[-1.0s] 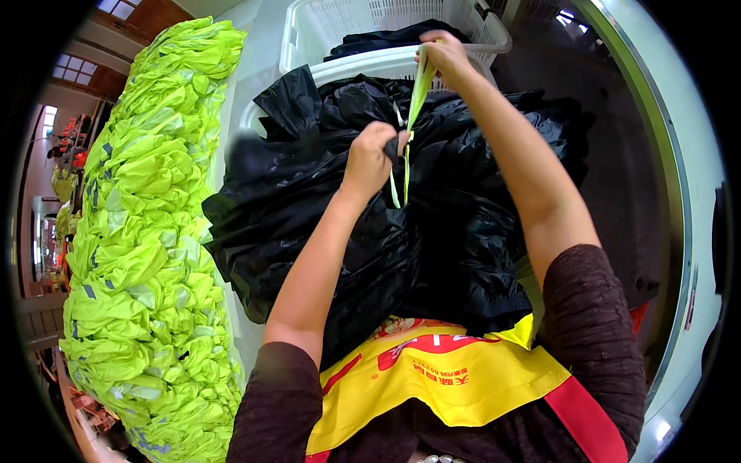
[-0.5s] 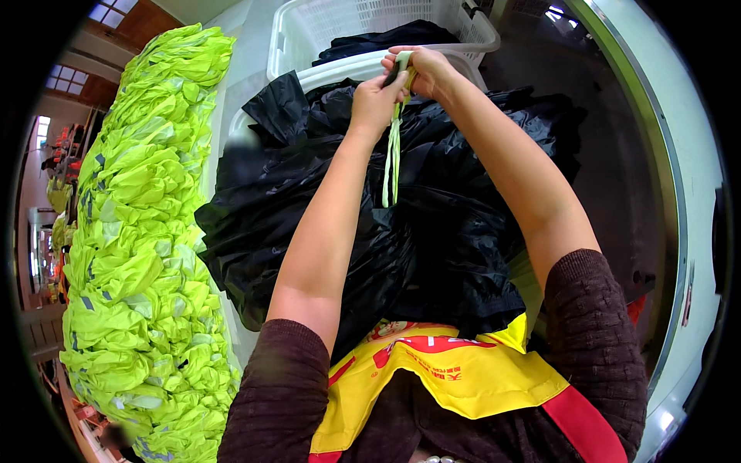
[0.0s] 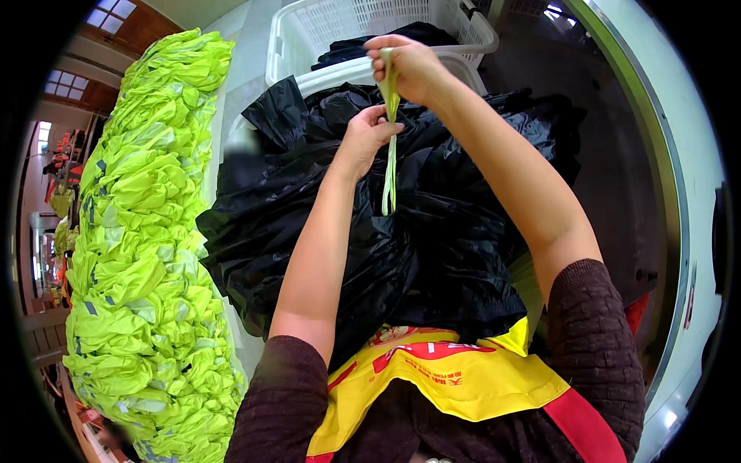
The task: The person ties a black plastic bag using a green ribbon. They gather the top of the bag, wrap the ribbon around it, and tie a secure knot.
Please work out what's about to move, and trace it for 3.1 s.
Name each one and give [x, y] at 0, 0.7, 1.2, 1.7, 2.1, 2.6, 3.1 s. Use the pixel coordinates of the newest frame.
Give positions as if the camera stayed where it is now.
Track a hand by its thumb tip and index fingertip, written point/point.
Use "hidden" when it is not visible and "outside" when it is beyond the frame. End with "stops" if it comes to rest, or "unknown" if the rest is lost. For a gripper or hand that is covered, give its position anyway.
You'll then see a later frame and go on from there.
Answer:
neon green ribbon: [391, 122] [373, 147] [371, 143] [372, 149] [366, 138] [350, 178] [346, 186]
left hand: [392, 113]/[395, 113] [379, 123]/[381, 123] [374, 139]/[367, 129] [362, 124]/[366, 114] [364, 134]/[364, 126] [274, 231]/[252, 213] [259, 338]/[245, 335]
right hand: [378, 56]/[364, 47] [394, 137]/[392, 134] [388, 142]/[387, 141] [366, 120]/[359, 123] [368, 127]/[369, 123] [372, 210]/[357, 182] [391, 342]/[374, 324]

